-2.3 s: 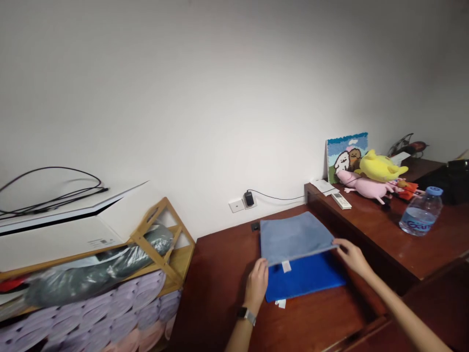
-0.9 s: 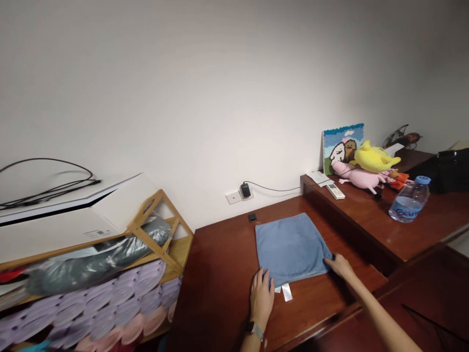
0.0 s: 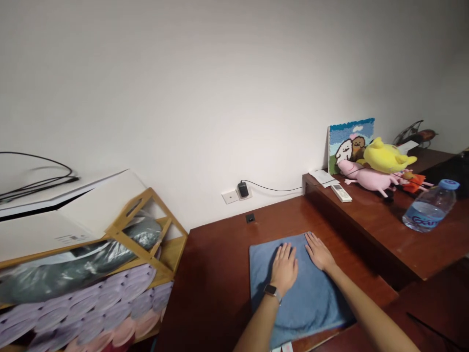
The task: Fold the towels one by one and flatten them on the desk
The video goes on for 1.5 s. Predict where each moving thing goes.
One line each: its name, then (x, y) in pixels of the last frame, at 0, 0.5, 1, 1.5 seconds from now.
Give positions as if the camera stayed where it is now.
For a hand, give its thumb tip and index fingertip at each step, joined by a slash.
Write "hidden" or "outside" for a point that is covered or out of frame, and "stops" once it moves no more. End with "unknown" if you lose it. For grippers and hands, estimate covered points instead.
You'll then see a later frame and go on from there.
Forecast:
grey-blue towel: (299, 288) (296, 291) (293, 280) (297, 291)
left hand: (296, 260)/(296, 247) (255, 256)/(253, 244) (306, 307)/(305, 284) (269, 351)/(266, 322)
right hand: (305, 245)/(304, 234) (307, 244)/(305, 234) (325, 293)/(320, 273) (332, 287)/(325, 272)

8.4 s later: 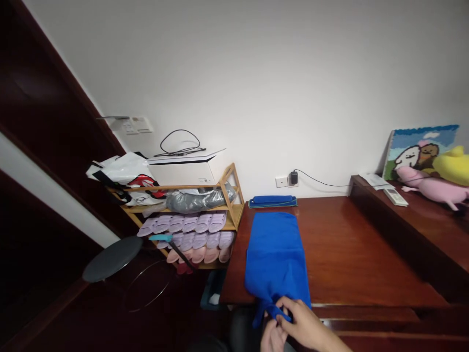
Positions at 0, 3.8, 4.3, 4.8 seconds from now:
bright blue towel: (276, 260) (315, 226) (302, 240) (304, 255)
right hand: (280, 320)/(272, 315) (387, 189)/(387, 192) (381, 256)/(378, 255) (384, 280)/(381, 278)

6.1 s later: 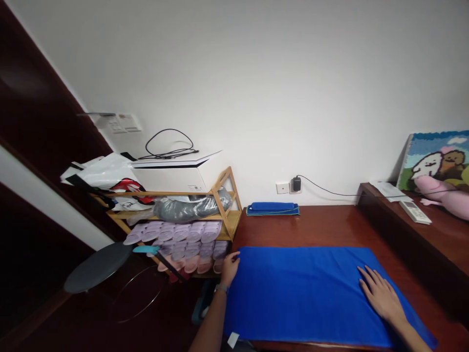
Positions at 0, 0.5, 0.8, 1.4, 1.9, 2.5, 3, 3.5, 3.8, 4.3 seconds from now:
left hand: (238, 256)/(241, 251) (253, 261)/(253, 250) (254, 260)/(253, 248) (254, 258)/(251, 245) (250, 257)/(248, 245) (247, 256)/(246, 245) (247, 255)/(246, 245) (245, 254)/(244, 243) (253, 288)/(256, 272) (248, 302)/(250, 282)
right hand: (361, 280)/(359, 268) (359, 277)/(358, 264) (304, 262)/(303, 249) (314, 257)/(314, 245) (363, 257)/(366, 247) (259, 260)/(261, 248) (360, 260)/(361, 249) (364, 256)/(368, 247) (285, 280)/(284, 263) (321, 299)/(319, 280)

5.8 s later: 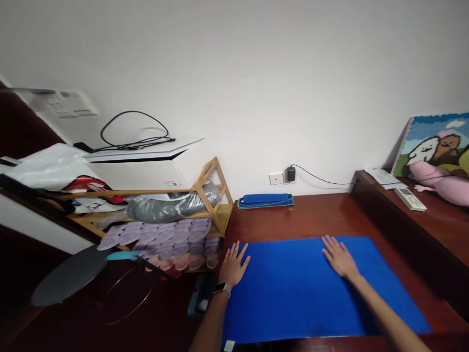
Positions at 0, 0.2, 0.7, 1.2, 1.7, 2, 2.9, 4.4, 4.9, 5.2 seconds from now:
bright blue towel: (314, 286) (314, 286) (314, 286) (314, 286) (314, 286) (314, 286) (314, 286) (305, 281) (307, 279) (313, 282)
left hand: (248, 256)/(247, 243) (248, 254)/(247, 242) (246, 252)/(243, 240) (247, 252)/(243, 239) (245, 250)/(243, 239) (235, 267)/(236, 253) (246, 252)/(245, 241) unknown
right hand: (324, 250)/(323, 237) (358, 245)/(359, 235) (323, 242)/(324, 232) (277, 256)/(277, 242) (360, 247)/(362, 237) (325, 248)/(324, 236) (255, 256)/(254, 243) (366, 234)/(365, 236) stops

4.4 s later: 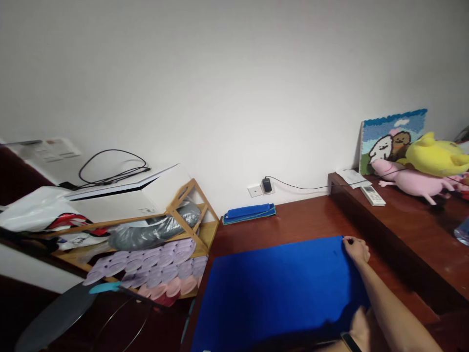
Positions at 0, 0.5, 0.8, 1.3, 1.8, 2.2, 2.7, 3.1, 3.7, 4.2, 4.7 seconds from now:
bright blue towel: (282, 293) (282, 292) (286, 292) (253, 308) (237, 318) (238, 315) (215, 330) (175, 343) outside (231, 320) outside
right hand: (345, 238)/(346, 239) (344, 236)/(345, 238) (344, 238)/(345, 242) (259, 230)/(257, 232) (216, 268)/(213, 271) (213, 269)/(211, 271) (226, 249)/(228, 247) (267, 245)/(271, 237) (306, 250)/(309, 241) (326, 250)/(330, 243) (347, 286)/(352, 278)

